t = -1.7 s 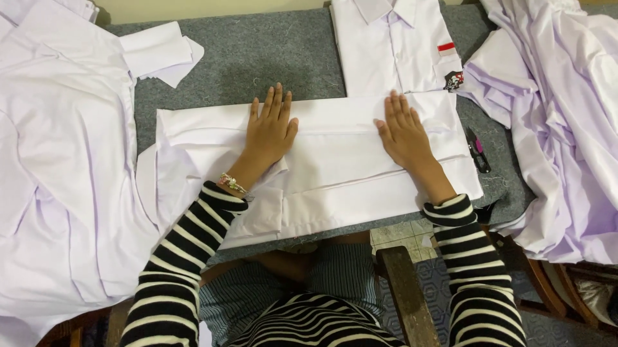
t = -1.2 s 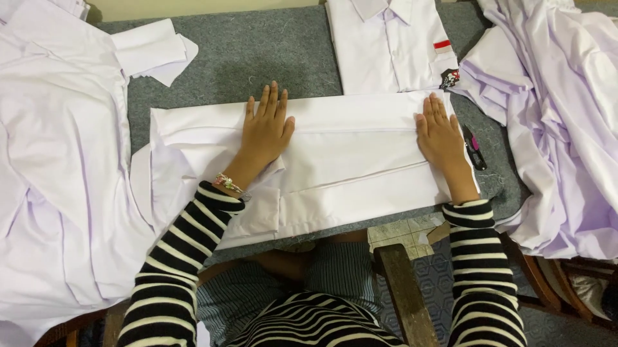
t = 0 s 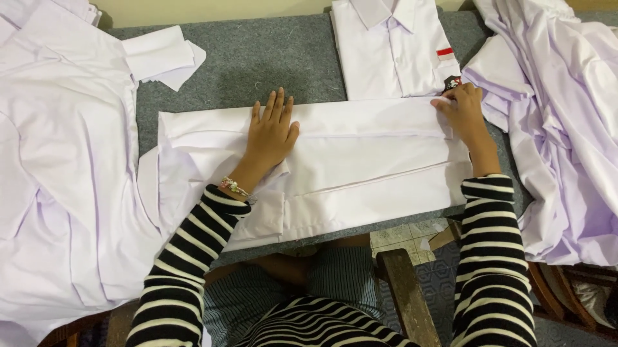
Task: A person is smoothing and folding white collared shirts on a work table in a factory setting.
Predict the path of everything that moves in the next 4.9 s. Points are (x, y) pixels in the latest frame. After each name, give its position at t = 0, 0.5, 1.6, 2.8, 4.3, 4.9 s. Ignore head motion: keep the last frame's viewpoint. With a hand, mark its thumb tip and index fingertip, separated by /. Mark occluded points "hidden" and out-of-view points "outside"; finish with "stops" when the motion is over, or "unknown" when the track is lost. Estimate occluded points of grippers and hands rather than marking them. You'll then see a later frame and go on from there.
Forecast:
left hand: (296, 125)/(293, 99) (296, 124)/(292, 98) (296, 124)/(293, 98) (195, 121)/(215, 119) (195, 141)/(197, 127) (206, 126)/(195, 131)
right hand: (433, 104)/(444, 99) (444, 90)/(450, 90) (401, 130)/(406, 111) (272, 161)/(259, 149) (267, 98)/(264, 102) (263, 124)/(272, 104)

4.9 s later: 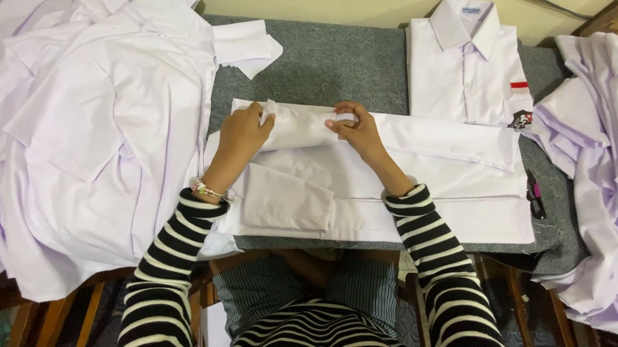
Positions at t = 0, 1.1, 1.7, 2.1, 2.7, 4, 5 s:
left hand: (273, 116)/(261, 118) (299, 140)/(291, 109) (300, 141)/(305, 113) (300, 141)/(304, 115) (299, 156)/(301, 128) (286, 163)/(301, 149) (293, 166)/(300, 151)
right hand: (327, 123)/(337, 106) (306, 144)/(304, 120) (379, 143)/(383, 122) (439, 154)/(443, 135) (414, 164)/(411, 145) (429, 164)/(430, 144) (496, 171)/(487, 154)

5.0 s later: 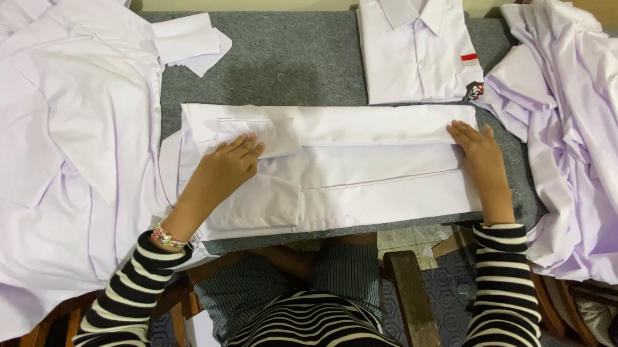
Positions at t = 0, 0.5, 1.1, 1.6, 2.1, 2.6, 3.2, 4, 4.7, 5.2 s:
white collared shirt: (330, 170) (328, 169) (326, 168) (324, 169) (324, 168) (328, 169) (324, 169) (317, 171) stops
left hand: (256, 162)/(261, 147) (301, 124)/(301, 96) (299, 127)/(299, 102) (299, 127)/(298, 102) (299, 127)/(298, 103) (298, 127)/(299, 102) (298, 127)/(298, 103) (418, 147)/(415, 118) (406, 143)/(409, 117) (407, 146)/(409, 119)
right hand: (456, 144)/(446, 128) (322, 140)/(315, 120) (336, 135)/(335, 114) (410, 132)/(412, 114) (435, 131)/(438, 112) (328, 143)/(326, 119) (428, 127)/(432, 110) (402, 139)/(405, 115) (411, 131)/(412, 113) (445, 123)/(451, 107)

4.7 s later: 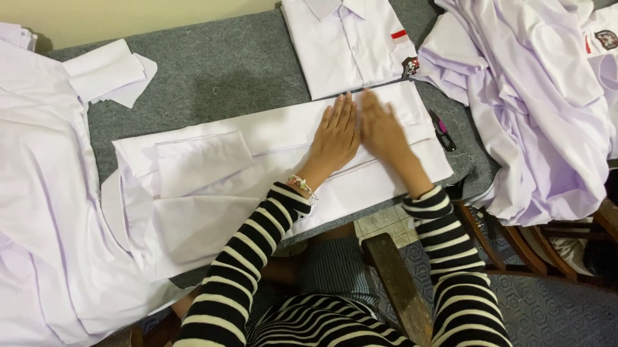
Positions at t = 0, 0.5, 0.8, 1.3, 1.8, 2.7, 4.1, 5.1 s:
white collared shirt: (277, 176) (280, 176) (285, 173) (290, 171) (288, 174) stops
left hand: (358, 130)/(355, 104) (360, 133)/(356, 106) (331, 138)/(329, 113) (185, 150)/(182, 127) (103, 158)/(112, 142) (120, 137)/(124, 146) (160, 149)/(160, 163) (165, 162)/(163, 165)
right hand: (360, 118)/(358, 99) (391, 103)/(394, 85) (392, 102)/(394, 86) (291, 150)/(284, 133) (216, 144)/(215, 129) (214, 148)/(216, 140) (229, 133)/(231, 116) (185, 153)/(165, 151)

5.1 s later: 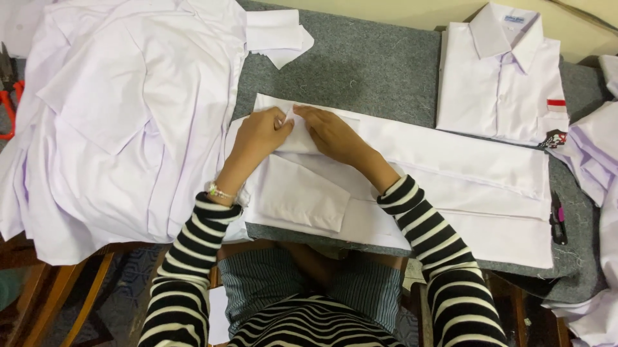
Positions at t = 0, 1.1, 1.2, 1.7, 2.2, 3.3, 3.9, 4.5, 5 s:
left hand: (292, 123)/(285, 125) (299, 147)/(304, 146) (297, 148)/(302, 148) (293, 147)/(303, 135) (273, 160)/(268, 152) (270, 152)/(263, 155) (270, 160)/(281, 151) (311, 137)/(313, 108) (309, 139)/(308, 112)
right hand: (310, 124)/(296, 114) (310, 132)/(294, 115) (326, 128)/(306, 112) (333, 160)/(321, 148) (319, 187)/(322, 175) (309, 179)/(301, 161) (311, 227)/(305, 201) (319, 160)/(316, 136) (338, 166)/(339, 141)

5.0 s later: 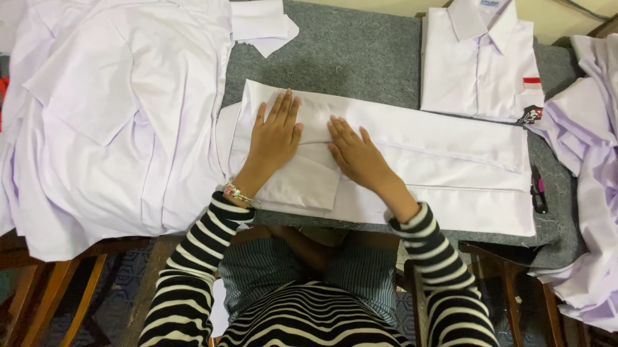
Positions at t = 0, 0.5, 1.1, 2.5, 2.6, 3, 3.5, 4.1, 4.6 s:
left hand: (300, 124)/(298, 98) (299, 126)/(298, 100) (299, 127)/(298, 101) (262, 155)/(251, 162) (252, 154)/(254, 155) (224, 198)/(226, 197) (233, 198)/(230, 205) stops
right hand: (330, 149)/(329, 126) (307, 202)/(302, 175) (385, 202)/(382, 176) (473, 181)/(491, 191) (474, 181)/(487, 188) (505, 182)/(502, 179) (487, 195)/(489, 173) (367, 226)/(364, 198) (438, 204)/(437, 181)

